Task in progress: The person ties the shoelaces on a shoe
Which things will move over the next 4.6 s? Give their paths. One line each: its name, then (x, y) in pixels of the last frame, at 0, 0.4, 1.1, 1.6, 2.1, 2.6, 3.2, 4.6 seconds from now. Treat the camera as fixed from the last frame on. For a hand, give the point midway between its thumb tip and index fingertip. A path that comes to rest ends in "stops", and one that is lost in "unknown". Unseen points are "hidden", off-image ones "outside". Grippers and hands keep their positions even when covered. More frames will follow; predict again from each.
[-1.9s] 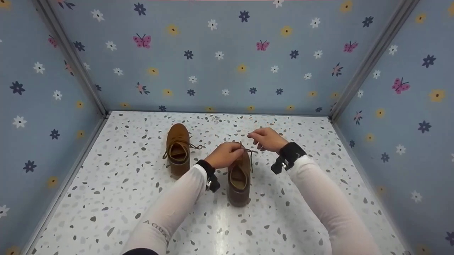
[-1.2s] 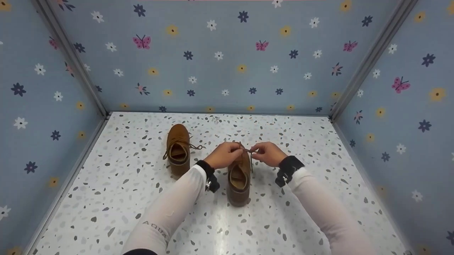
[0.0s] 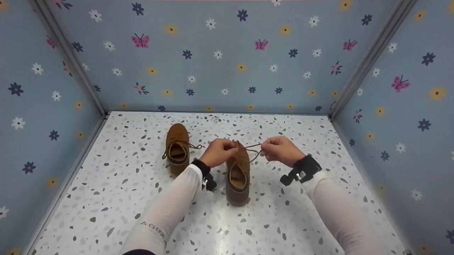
brown shoelace: (250, 150) (246, 151) (240, 157) (238, 157) (240, 156) (239, 155) (237, 160) (238, 160)
left hand: (233, 147) (232, 146) (231, 149) (229, 149) (229, 150) (228, 153) stops
right hand: (256, 145) (251, 148) (240, 162) (235, 162) (246, 156) (247, 149) (233, 154) (238, 152)

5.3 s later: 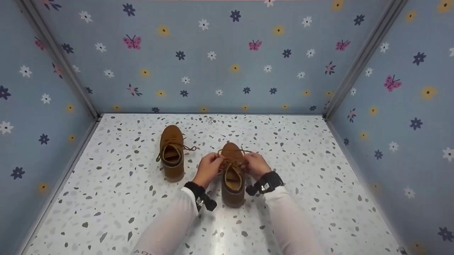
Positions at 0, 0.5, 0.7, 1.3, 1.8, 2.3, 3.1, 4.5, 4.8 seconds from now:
left hand: (218, 154) (217, 152) (217, 152) (213, 143) (212, 142) (214, 144) (212, 148) (210, 147) (209, 146)
right hand: (238, 154) (246, 148) (252, 142) (264, 130) (268, 129) (276, 132) (277, 138) (260, 154) (252, 161)

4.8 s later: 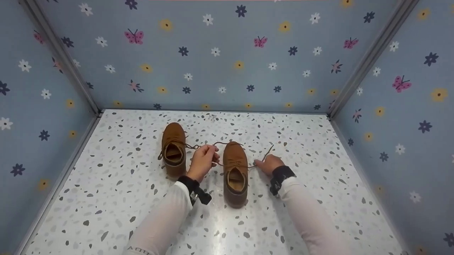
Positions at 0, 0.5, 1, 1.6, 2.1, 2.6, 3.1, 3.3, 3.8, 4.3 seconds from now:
brown shoelace: (236, 164) (236, 163) (236, 163) (235, 161) (226, 155) (228, 156) (223, 156) stops
left hand: (211, 145) (204, 144) (216, 154) (215, 157) (216, 159) (216, 154) (215, 157) (214, 157) (210, 146) (213, 144)
right hand: (255, 161) (257, 164) (261, 152) (247, 132) (221, 135) (235, 145) (222, 163) stops

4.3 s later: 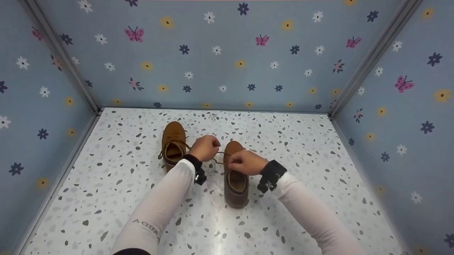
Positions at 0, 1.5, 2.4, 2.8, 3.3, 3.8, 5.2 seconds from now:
brown shoelace: (223, 157) (229, 156) (236, 163) stops
left hand: (214, 144) (215, 151) (229, 168) (233, 177) (224, 155) (229, 152) (223, 155)
right hand: (225, 165) (233, 155) (236, 152) (236, 152) (234, 152) (233, 152) (237, 167)

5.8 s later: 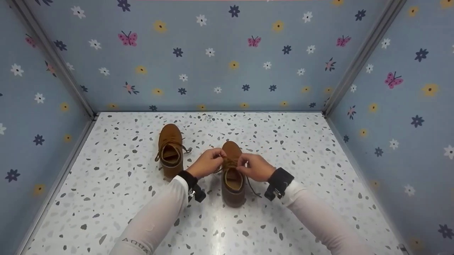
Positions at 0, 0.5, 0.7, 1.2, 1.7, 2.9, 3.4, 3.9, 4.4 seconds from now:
left hand: (219, 157) (221, 158) (220, 159) (220, 161) (219, 163) (220, 165) (222, 167) (217, 153) (224, 156)
right hand: (233, 165) (232, 161) (230, 158) (226, 159) (229, 159) stops

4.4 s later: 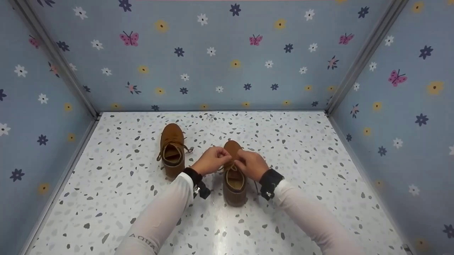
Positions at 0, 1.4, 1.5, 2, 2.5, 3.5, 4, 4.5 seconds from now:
right hand: (232, 158) (235, 162) (233, 164) (231, 164) (237, 159) (240, 159) (242, 156) (244, 159)

